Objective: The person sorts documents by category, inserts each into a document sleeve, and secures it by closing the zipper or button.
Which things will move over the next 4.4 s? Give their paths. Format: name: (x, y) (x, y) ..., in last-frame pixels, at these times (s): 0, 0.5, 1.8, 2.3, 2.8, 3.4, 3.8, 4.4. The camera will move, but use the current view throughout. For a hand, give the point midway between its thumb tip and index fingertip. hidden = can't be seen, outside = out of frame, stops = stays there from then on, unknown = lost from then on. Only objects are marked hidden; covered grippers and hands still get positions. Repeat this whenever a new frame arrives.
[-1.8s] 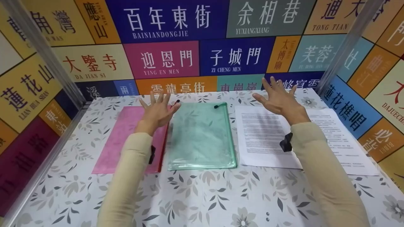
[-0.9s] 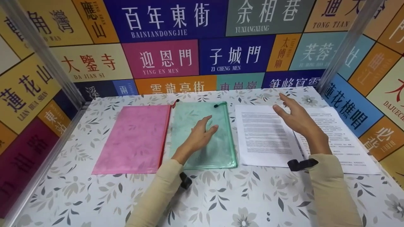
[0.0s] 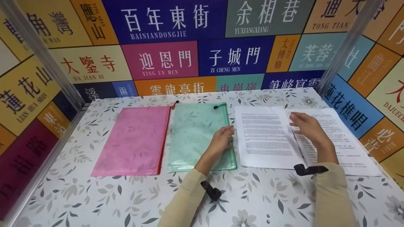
stack of white printed papers: (266, 136) (266, 136) (268, 134) (267, 127) (270, 121) (274, 114) stops
left hand: (237, 123) (235, 128) (243, 133) (241, 135) (236, 134) (233, 135) (231, 128) (230, 128)
right hand: (295, 110) (300, 122) (296, 128) unknown

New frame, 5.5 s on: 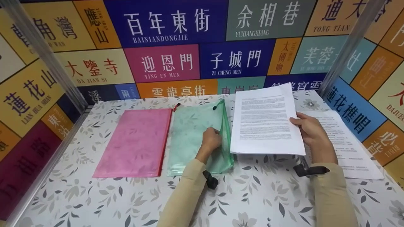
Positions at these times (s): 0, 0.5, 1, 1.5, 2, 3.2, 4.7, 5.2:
stack of white printed papers: (266, 120) (265, 122) (265, 121) (262, 118) (258, 126) (256, 130) hidden (249, 125)
left hand: (222, 133) (224, 135) (220, 129) (215, 123) (216, 121) (226, 131) (222, 138) (225, 135)
right hand: (294, 112) (293, 111) (293, 110) (290, 108) (283, 110) (274, 112) unknown

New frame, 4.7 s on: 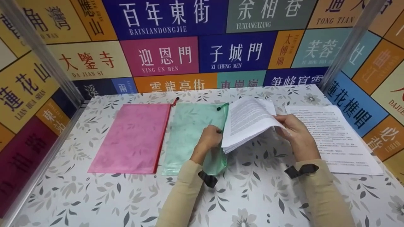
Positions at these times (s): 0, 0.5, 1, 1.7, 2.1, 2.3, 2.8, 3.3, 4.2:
green translucent zipper sleeve: (196, 137) (194, 137) (194, 138) (196, 132) (194, 129) (194, 130) (196, 128) (199, 131) (201, 131)
stack of white printed papers: hidden (250, 120) (256, 122) (249, 126) (249, 119) (244, 121) (232, 123) (231, 123) (224, 125)
left hand: (222, 133) (225, 131) (219, 131) (224, 129) (224, 123) (224, 121) (223, 116) stops

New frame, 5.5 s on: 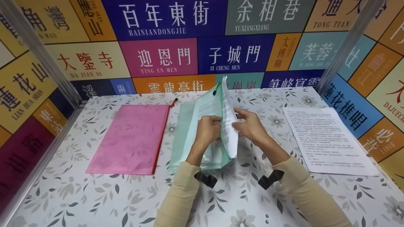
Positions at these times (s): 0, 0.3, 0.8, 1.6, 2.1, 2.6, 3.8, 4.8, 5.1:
green translucent zipper sleeve: (201, 130) (200, 131) (204, 131) (206, 131) (205, 131) (206, 132) (205, 133) (205, 137) (205, 138)
stack of white printed papers: (217, 125) (215, 126) (210, 129) (208, 130) (207, 131) (207, 132) (205, 133) (205, 136) (205, 137)
left hand: (223, 119) (224, 119) (227, 118) (228, 119) (226, 118) (225, 118) (227, 121) (235, 131) (224, 114)
right hand: (237, 113) (238, 111) (235, 112) (233, 113) (237, 102) (240, 93) (234, 87) stops

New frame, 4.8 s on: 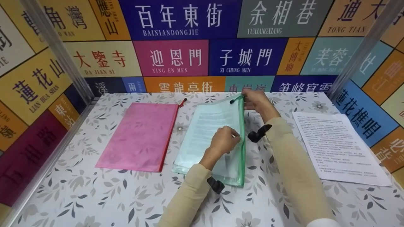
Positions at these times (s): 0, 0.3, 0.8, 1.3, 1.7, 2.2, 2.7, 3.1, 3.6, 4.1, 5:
left hand: (243, 134) (233, 116) (233, 98) (234, 99) (237, 104) (245, 112) (247, 123) (247, 130) (246, 140) (246, 156) (239, 192)
right hand: (245, 92) (244, 91) (242, 89) (240, 90) (241, 90) (243, 90) (246, 88) (247, 88) (249, 87) (253, 87) (257, 88)

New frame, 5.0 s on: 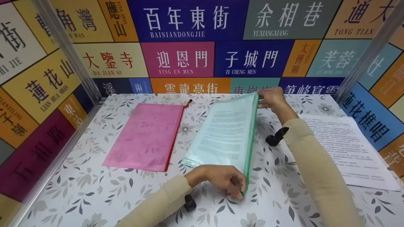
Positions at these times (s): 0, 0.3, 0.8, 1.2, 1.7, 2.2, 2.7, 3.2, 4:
left hand: (244, 193) (242, 201) (243, 191) (241, 178) (232, 160) (206, 137) (189, 125) (181, 127) (176, 132)
right hand: (262, 89) (264, 90) (267, 89) (267, 95) (258, 106) (262, 110) (283, 108) (311, 114) (349, 131)

